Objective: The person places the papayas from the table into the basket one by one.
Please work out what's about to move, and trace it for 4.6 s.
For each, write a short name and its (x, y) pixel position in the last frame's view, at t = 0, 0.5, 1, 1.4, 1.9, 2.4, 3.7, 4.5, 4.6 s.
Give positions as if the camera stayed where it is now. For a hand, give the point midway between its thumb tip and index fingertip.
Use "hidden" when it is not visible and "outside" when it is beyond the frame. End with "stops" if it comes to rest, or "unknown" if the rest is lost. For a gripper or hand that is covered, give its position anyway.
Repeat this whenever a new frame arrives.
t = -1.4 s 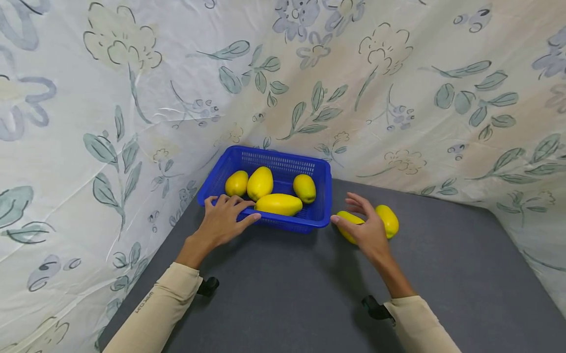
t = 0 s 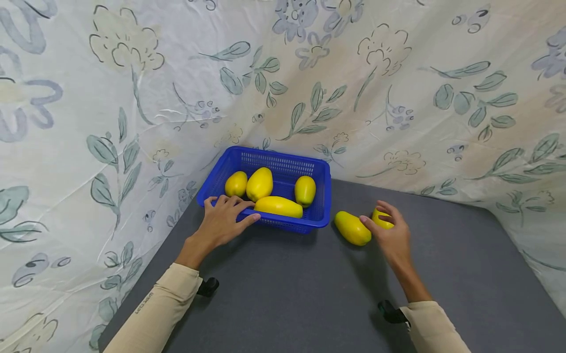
plump yellow papaya: (384, 220) (384, 220) (384, 220) (383, 221) (385, 221) (386, 220) (361, 201) (331, 201) (326, 201)
right hand: (373, 210) (386, 212) (390, 218) (389, 220) (392, 221) (394, 221) (368, 203) (339, 201) (338, 200)

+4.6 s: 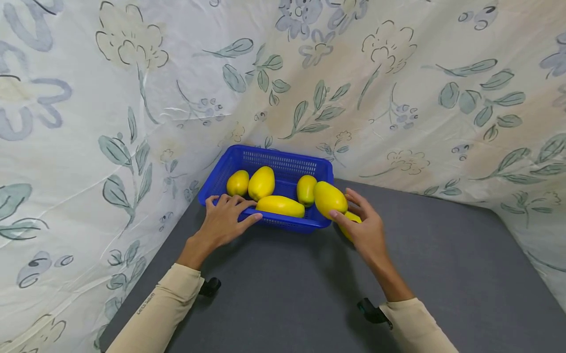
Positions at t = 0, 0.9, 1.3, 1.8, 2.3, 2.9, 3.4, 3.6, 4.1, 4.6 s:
plump yellow papaya: (330, 200) (310, 205) stops
oval yellow papaya: (353, 227) (353, 227) (353, 227) (353, 227) (353, 227) (355, 227) (354, 226) (354, 227) (357, 225) (357, 214)
right hand: (342, 199) (359, 210) (366, 210) (370, 215) (371, 220) (364, 223) (361, 227) (362, 228) (365, 225) (366, 215)

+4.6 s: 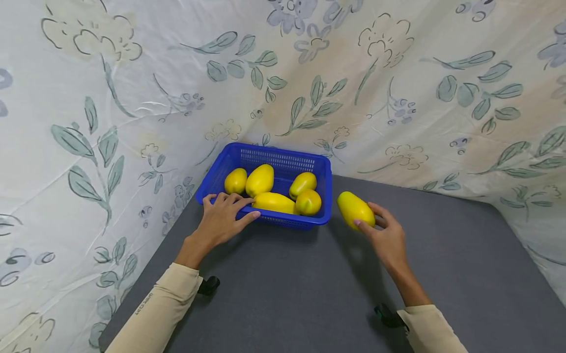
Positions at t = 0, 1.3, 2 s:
oval yellow papaya: (356, 211) (323, 183) (313, 173)
right hand: (365, 212) (344, 191) (345, 198)

